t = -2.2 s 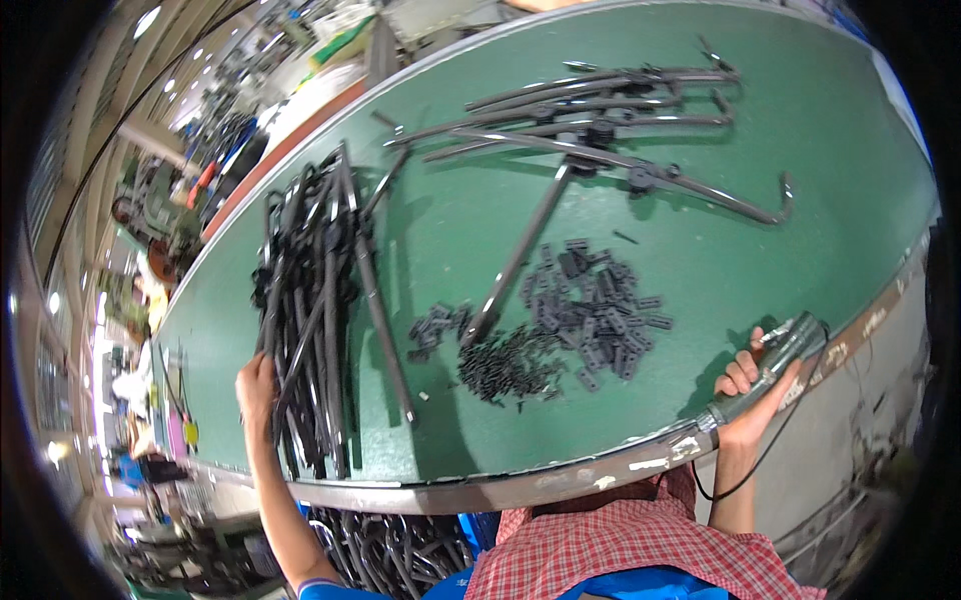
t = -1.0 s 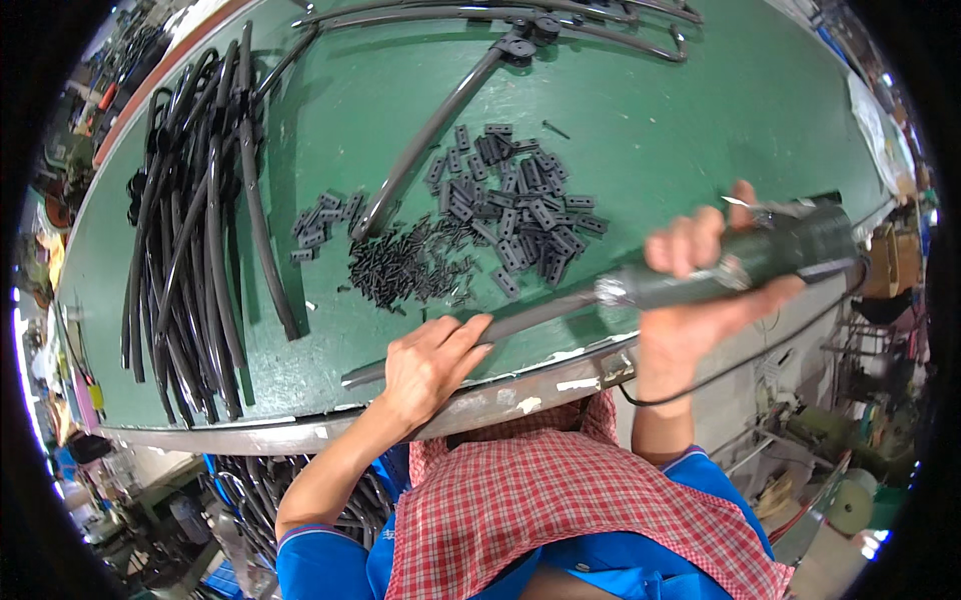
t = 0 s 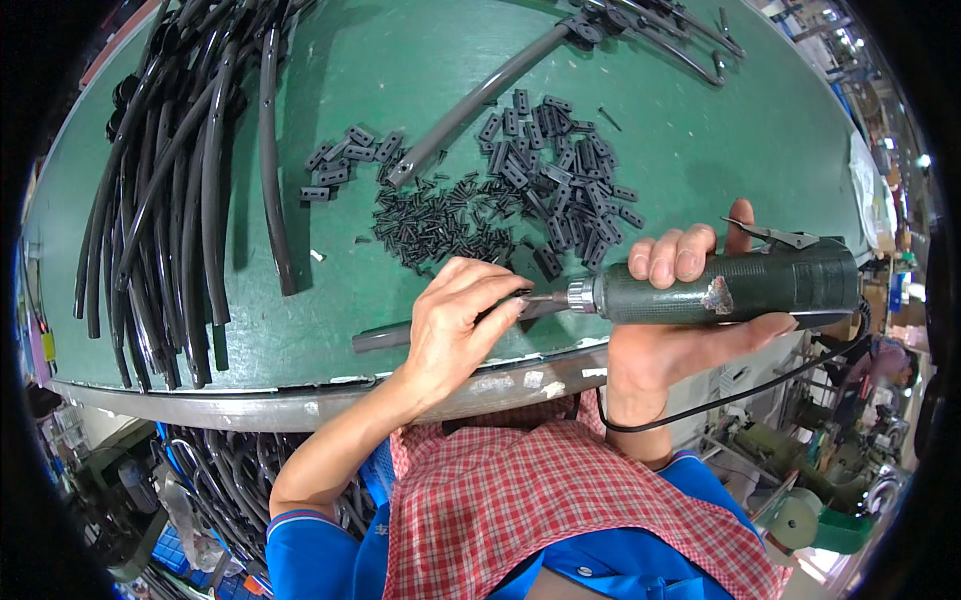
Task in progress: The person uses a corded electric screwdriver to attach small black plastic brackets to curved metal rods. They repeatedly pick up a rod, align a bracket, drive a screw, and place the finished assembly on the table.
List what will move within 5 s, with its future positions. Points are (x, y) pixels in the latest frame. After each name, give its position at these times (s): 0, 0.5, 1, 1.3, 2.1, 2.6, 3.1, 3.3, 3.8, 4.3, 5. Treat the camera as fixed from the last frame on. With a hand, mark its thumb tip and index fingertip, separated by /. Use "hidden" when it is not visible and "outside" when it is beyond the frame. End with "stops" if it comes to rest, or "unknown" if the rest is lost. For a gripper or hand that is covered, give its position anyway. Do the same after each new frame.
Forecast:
dark green corded electric screwdriver: (713, 288) (711, 297) (706, 276) (678, 288) (673, 289) (680, 288) (677, 291) (696, 292) (687, 386) (670, 234) (702, 296)
curved grey metal rod with hinge: (578, 297) (584, 302) (583, 299) (605, 294) (605, 294) (605, 294) (593, 291) (593, 290) (564, 303) stops
small black plastic bracket: hidden hidden hidden hidden (596, 211) (604, 287) (515, 313) (515, 312) (524, 313) (521, 312) (510, 314)
left hand: (518, 306)/(520, 282) (519, 312)/(515, 297) (534, 345)/(522, 288) (500, 238)/(510, 221) (602, 224)/(589, 215) (570, 294)/(583, 259) (501, 327)/(513, 291) (501, 329)/(511, 293) (509, 332)/(515, 296) (509, 333)/(515, 299) (494, 310)/(500, 292)
right hand: (797, 342)/(744, 196) (785, 360)/(723, 191) (776, 301)/(712, 200) (733, 278)/(681, 235) (722, 281)/(668, 237) (728, 278)/(674, 239) (729, 276)/(674, 238) (758, 292)/(695, 226) (637, 439)/(642, 253) (728, 298)/(639, 138) (801, 367)/(734, 173)

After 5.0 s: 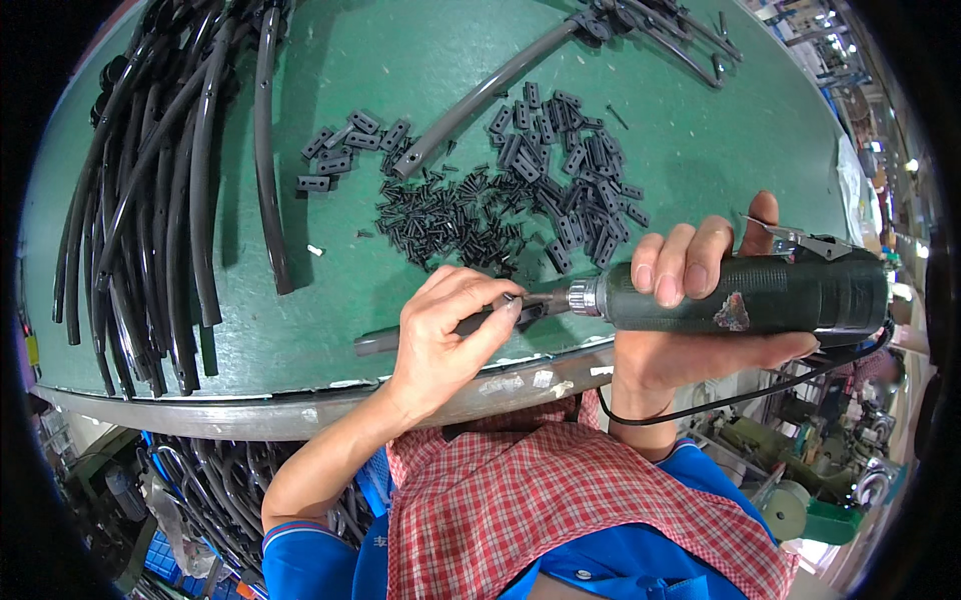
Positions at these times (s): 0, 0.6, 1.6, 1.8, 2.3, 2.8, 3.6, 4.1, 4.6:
dark green corded electric screwdriver: (728, 295) (718, 279) (665, 401) (716, 256) (729, 297) (727, 313) (713, 297) (699, 294) (697, 294)
curved grey metal rod with hinge: (578, 297) (558, 305) (561, 300) (579, 298) (609, 291) (623, 253) (161, 81) (202, 69) (202, 69)
curved grey metal rod with hinge: outside outside outside outside outside outside outside (586, 2) (639, 66)
small black plastic bracket: (526, 312) (524, 313) (523, 311) (528, 311) (527, 312) (508, 281) hidden hidden hidden
left hand: (507, 308)/(512, 289) (466, 275)/(481, 263) (510, 336)/(509, 300) (516, 331)/(516, 298) (505, 330)/(522, 293) (501, 302)/(500, 264) (137, 199)/(129, 193) outside (599, 49)/(587, 34)
right hand: (816, 363)/(761, 179) (804, 356)/(746, 151) (615, 428)/(563, 301) (768, 304)/(686, 188) (788, 318)/(734, 224) (776, 325)/(734, 245) (738, 298)/(711, 260) (721, 297)/(695, 260) (719, 300)/(693, 262)

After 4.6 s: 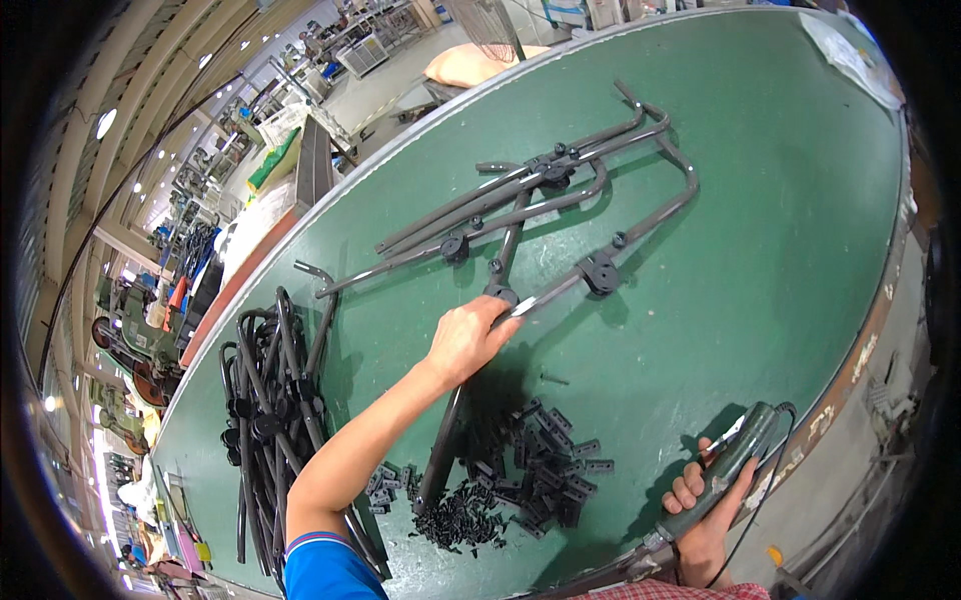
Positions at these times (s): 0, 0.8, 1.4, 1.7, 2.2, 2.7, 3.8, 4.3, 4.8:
dark green corded electric screwdriver: (721, 472) (724, 477) (716, 463) (751, 510) (690, 548) (485, 532) (581, 535) (554, 575) (706, 524)
curved grey metal rod with hinge: (568, 280) (630, 369) stops
curved grey metal rod with hinge: (503, 180) (597, 255) (619, 289) (653, 478) (618, 540) (568, 562) (559, 587) (564, 585) (593, 579)
curved grey metal rod with hinge: (510, 189) (609, 275) (620, 265) stops
curved grey metal rod with hinge: (440, 250) (498, 310) (473, 330) stops
left hand: (511, 318)/(499, 304) (581, 286)/(571, 254) (501, 337)/(492, 315) (498, 569)/(494, 543) (517, 576)/(520, 553) (526, 581)/(525, 560) (499, 564)/(499, 551) (508, 568)/(507, 558) (512, 594)/(512, 579)
right hand: (754, 458)/(707, 443) (758, 463)/(711, 443) (753, 439)/(702, 433) (803, 488)/(745, 479) (759, 572)/(686, 479) (456, 576)/(486, 458) (651, 553)/(560, 479) outside/(529, 509) (779, 516)/(712, 478)

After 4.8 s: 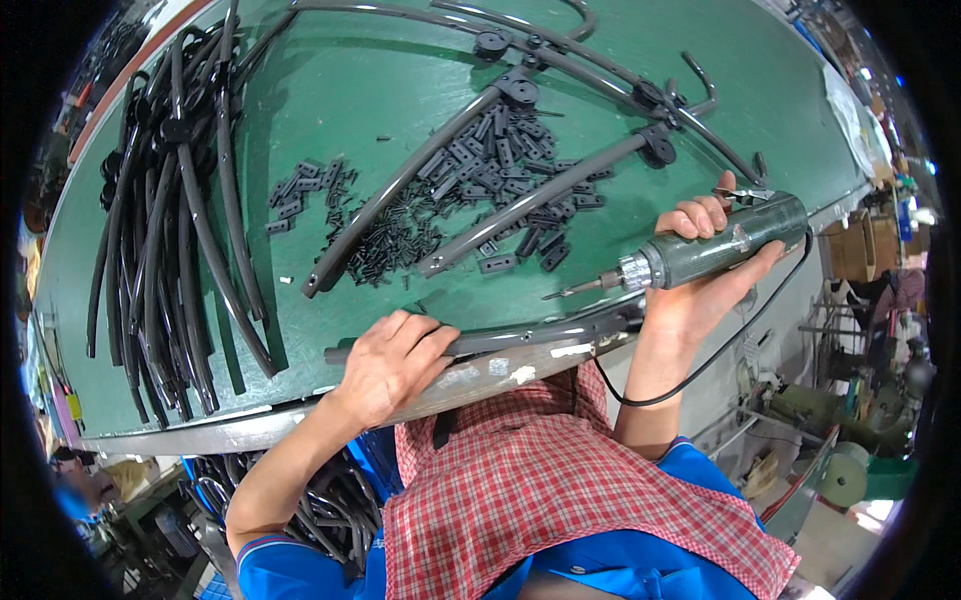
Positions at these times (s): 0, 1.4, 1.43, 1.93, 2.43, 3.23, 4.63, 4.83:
dark green corded electric screwdriver: (713, 244) (641, 260) (640, 260) (641, 253) (625, 256) (640, 268) (660, 273) (605, 264)
curved grey metal rod with hinge: (598, 162) (592, 138) (590, 138) (577, 142) stops
curved grey metal rod with hinge: (563, 330) (562, 274) (562, 274) (562, 274) (550, 255) (558, 262) (556, 258) (544, 265)
small black plastic bracket: hidden hidden hidden (481, 244) (444, 295) (451, 316) (494, 299) (498, 297)
left hand: (446, 363)/(450, 334) (440, 243)/(448, 211) (437, 232)/(443, 199) (489, 253)/(466, 237) (450, 307)/(441, 283) (447, 335)/(438, 314) (489, 318)/(475, 297) (489, 320)/(478, 300)
right hand: (784, 245)/(730, 180) (693, 242)/(626, 203) (693, 242)/(626, 203) (690, 234)/(624, 198) (669, 232)/(608, 209) (690, 243)/(621, 216) (768, 369)/(632, 113) (698, 353)/(526, 136)

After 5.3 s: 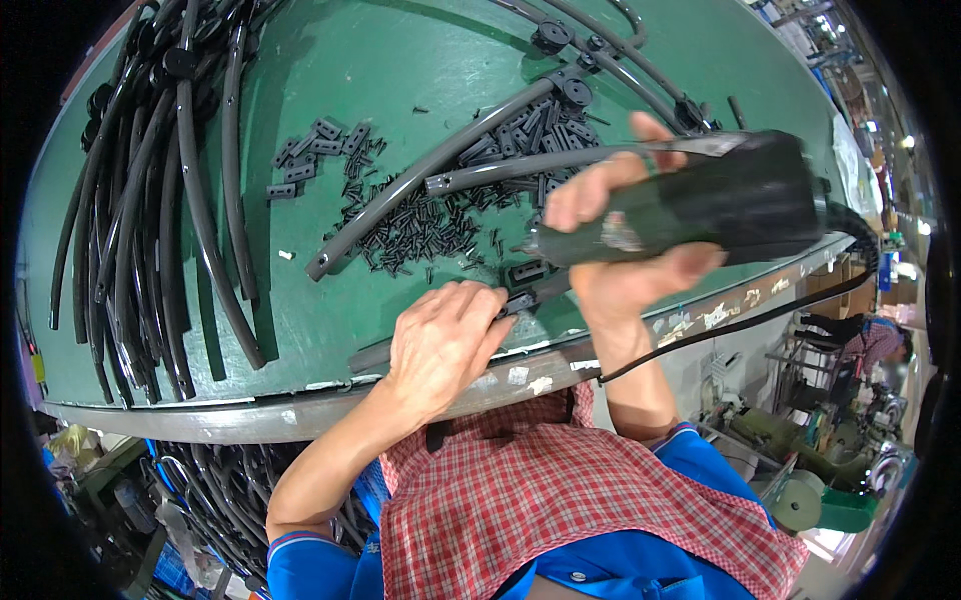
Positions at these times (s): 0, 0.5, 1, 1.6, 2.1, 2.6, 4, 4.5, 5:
dark green corded electric screwdriver: (683, 210) (709, 263) (694, 272) (717, 315) (645, 341) (728, 296) (696, 291) (694, 289) (776, 324)
curved grey metal rod with hinge: (568, 280) (565, 279) (563, 279) (576, 278) (591, 271) (605, 265) (188, 93) stops
curved grey metal rod with hinge: (653, 70) (653, 70) (653, 70) (653, 70) (653, 70) (653, 70) (653, 83) (703, 138) (600, 256)
left hand: (505, 326)/(496, 300) (498, 309)/(483, 268) (494, 317)/(482, 302) (489, 333)/(485, 293) (493, 333)/(489, 301) (466, 340)/(501, 301) outside (640, 77)/(616, 61) (472, 326)/(476, 291)
right hand: (734, 276)/(624, 110) (807, 327)/(720, 138) (800, 326)/(694, 141) (811, 392)/(727, 169) (634, 369)/(535, 212) (781, 309)/(733, 237) (714, 295)/(683, 258) (720, 294)/(682, 254) (816, 345)/(800, 266)

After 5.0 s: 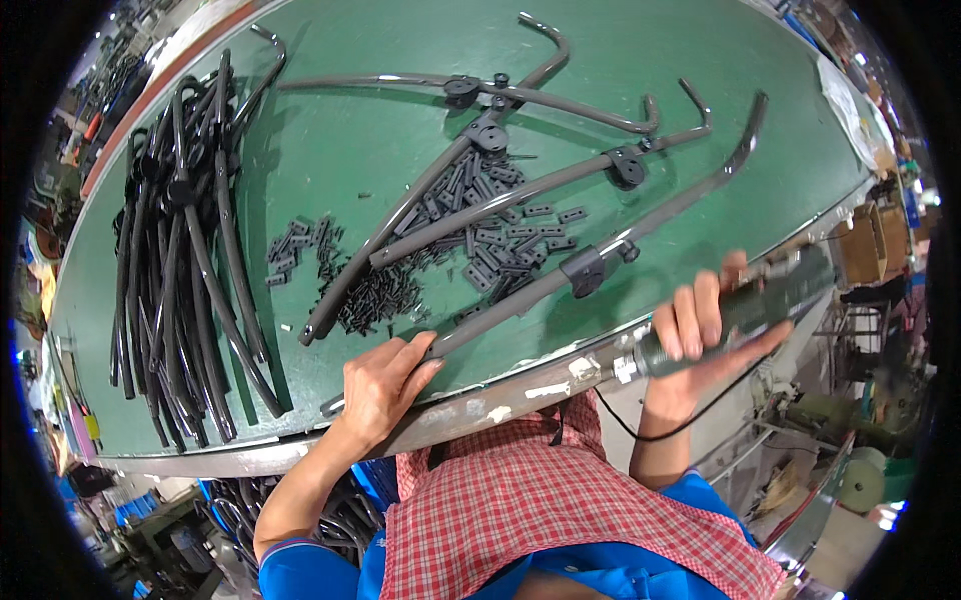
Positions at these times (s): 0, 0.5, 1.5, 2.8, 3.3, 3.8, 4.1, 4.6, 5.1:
dark green corded electric screwdriver: (728, 315) (506, 193) (568, 251) (683, 306) (625, 313) (622, 314) (624, 315) (645, 347) (513, 406)
curved grey metal rod with hinge: (548, 283) (541, 312) (504, 277) (563, 285) (542, 317) (537, 322) (538, 323) (536, 324) (514, 346)
small black plastic bracket: hidden hidden hidden hidden hidden (521, 276) (458, 354) (476, 363) (481, 364)
left hand: (432, 366)/(428, 337) (465, 359)/(458, 331) (440, 331)/(444, 312) (415, 376)/(408, 349) (432, 380)/(431, 351) (516, 313)/(515, 290) (453, 371)/(446, 347) (467, 379)/(454, 364) (472, 383)/(457, 369)
right hand: (792, 326)/(739, 241) (489, 231)/(501, 137) (677, 273)/(554, 146) (738, 295)/(689, 253) (676, 295)/(609, 254) (672, 296)/(605, 257) (677, 298)/(606, 257) (737, 405)/(637, 219) (471, 451)/(438, 319)

